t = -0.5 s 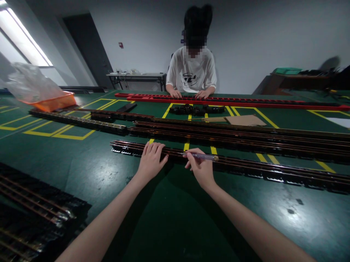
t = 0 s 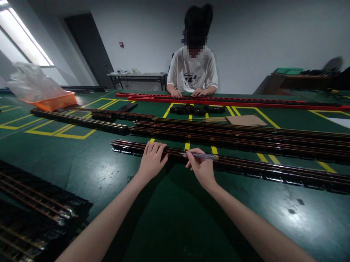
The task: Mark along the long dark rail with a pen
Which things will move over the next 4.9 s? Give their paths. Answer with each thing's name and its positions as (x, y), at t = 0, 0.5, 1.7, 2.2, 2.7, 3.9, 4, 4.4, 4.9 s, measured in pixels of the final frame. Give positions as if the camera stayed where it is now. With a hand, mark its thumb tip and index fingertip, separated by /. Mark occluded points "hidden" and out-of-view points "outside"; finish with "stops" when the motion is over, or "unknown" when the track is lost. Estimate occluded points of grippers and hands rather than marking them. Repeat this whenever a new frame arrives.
long dark rail with copper strips: (240, 165) (237, 165) (234, 165) stops
left hand: (166, 154)/(166, 146) (163, 153)/(166, 146) (157, 153)/(165, 146) (156, 153)/(165, 146) (163, 155)/(165, 146) (168, 154)/(164, 147) (168, 154)/(164, 147) (168, 154)/(165, 147) (165, 153)/(166, 146)

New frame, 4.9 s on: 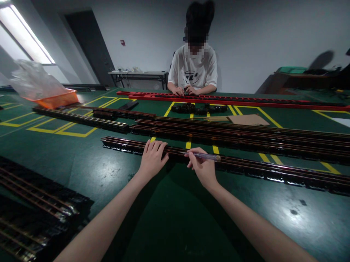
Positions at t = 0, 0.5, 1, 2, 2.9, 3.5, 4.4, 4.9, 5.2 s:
long dark rail with copper strips: (233, 164) (230, 164) (228, 163) (226, 162) (225, 162) (224, 162) (221, 162) stops
left hand: (166, 152)/(167, 145) (161, 151)/(167, 144) (158, 152)/(167, 145) (156, 151)/(164, 144) (167, 152)/(166, 145) (164, 152)/(167, 145) (159, 151)/(166, 144) stops

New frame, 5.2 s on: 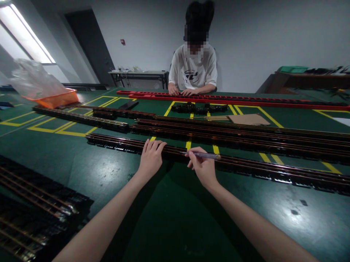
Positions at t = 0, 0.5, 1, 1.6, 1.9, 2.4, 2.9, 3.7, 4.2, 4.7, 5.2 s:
long dark rail with copper strips: (221, 162) (220, 162) (220, 162) (219, 161) (219, 161) (219, 161) (219, 161) (217, 161) (215, 161) stops
left hand: (158, 151)/(166, 144) (157, 150)/(165, 144) (157, 150)/(165, 144) (156, 151)/(165, 144) (158, 153)/(168, 145) (169, 154)/(168, 146) (168, 153)/(167, 146) (164, 151)/(168, 145) (159, 151)/(167, 144) stops

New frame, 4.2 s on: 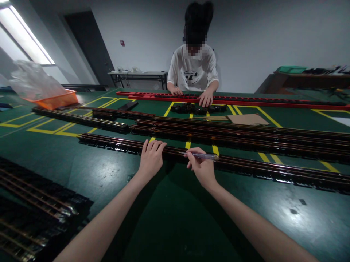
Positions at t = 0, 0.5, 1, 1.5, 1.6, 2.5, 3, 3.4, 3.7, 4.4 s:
left hand: (159, 151)/(167, 144) (158, 151)/(166, 145) (157, 151)/(165, 145) (156, 151)/(163, 145) (156, 151)/(163, 145) (155, 152)/(166, 145) (165, 155)/(166, 147) (168, 154)/(165, 147) (168, 154)/(165, 148) (163, 152)/(166, 146)

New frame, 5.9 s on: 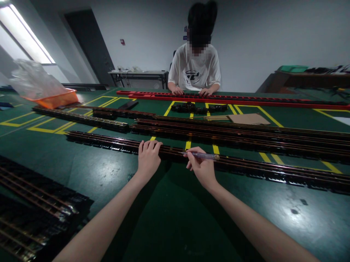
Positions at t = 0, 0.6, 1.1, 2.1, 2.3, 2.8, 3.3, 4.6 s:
left hand: (155, 150)/(162, 145) (154, 151)/(164, 145) (166, 154)/(167, 145) (163, 151)/(168, 145) (162, 151)/(169, 145) (159, 152)/(168, 145) (158, 151)/(167, 145) (168, 156)/(168, 147)

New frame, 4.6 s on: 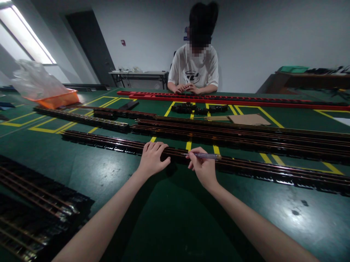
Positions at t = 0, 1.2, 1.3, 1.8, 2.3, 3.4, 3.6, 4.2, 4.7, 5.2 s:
left hand: (168, 156)/(168, 148) (168, 154)/(168, 146) (167, 153)/(168, 146) (166, 153)/(168, 147) (166, 152)/(167, 147) (159, 152)/(167, 146) (158, 152)/(167, 146) (164, 155)/(169, 147) (171, 156)/(168, 147) (171, 154)/(168, 146)

